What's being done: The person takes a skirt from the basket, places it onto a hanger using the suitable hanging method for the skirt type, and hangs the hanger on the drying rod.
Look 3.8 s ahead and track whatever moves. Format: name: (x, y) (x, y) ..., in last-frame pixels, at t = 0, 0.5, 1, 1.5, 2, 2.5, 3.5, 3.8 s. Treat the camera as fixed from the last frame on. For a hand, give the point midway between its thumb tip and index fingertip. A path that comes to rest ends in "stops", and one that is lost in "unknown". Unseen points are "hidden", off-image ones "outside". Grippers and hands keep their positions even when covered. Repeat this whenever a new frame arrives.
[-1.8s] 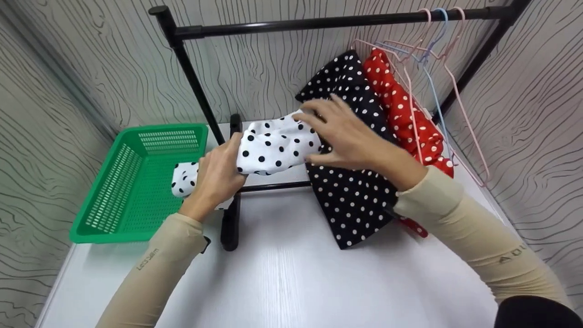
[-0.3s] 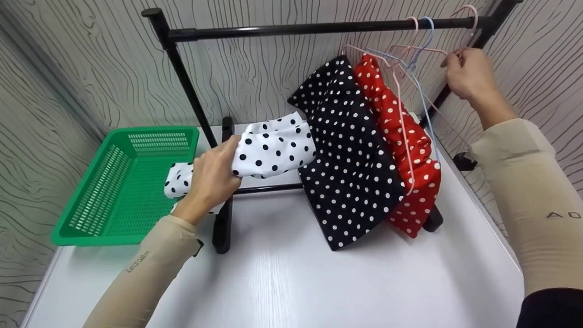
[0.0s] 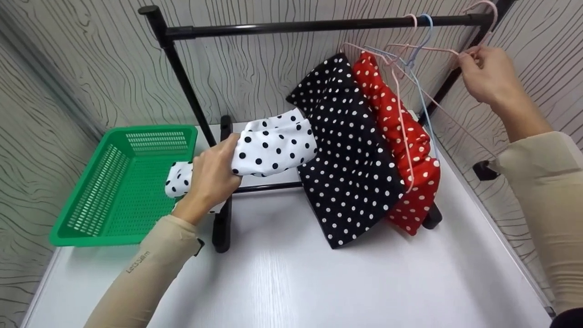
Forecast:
pink wire hanger: (460, 75) (483, 100) (507, 123) (510, 163) (508, 179) (465, 195) (401, 186) (386, 187)
right hand: (466, 68) (486, 101) (520, 128) (510, 160) (505, 174) (465, 192) (404, 189) (390, 189)

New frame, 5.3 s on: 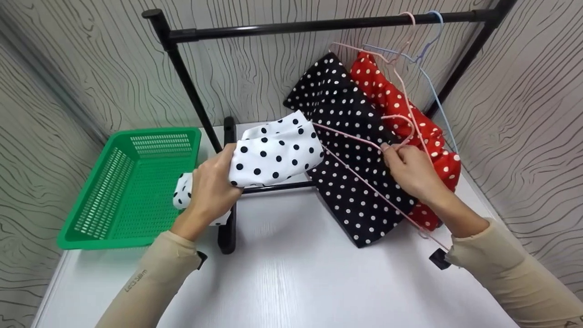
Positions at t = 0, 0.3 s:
pink wire hanger: (383, 164) (367, 162)
right hand: (394, 164) (379, 160)

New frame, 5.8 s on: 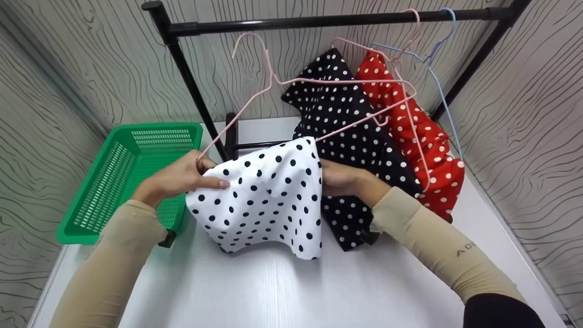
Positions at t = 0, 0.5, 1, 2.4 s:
white skirt with black polka dots: hidden (269, 205) (274, 198) (283, 181)
pink wire hanger: hidden (290, 94) (281, 110) (259, 95)

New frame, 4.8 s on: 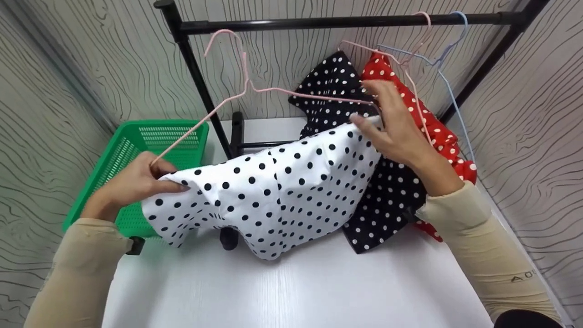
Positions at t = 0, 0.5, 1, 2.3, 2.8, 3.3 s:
white skirt with black polka dots: hidden (272, 214) (281, 207) (242, 173) (268, 194) (293, 184)
pink wire hanger: hidden (257, 124) (267, 110) (239, 117) (251, 101) (276, 99)

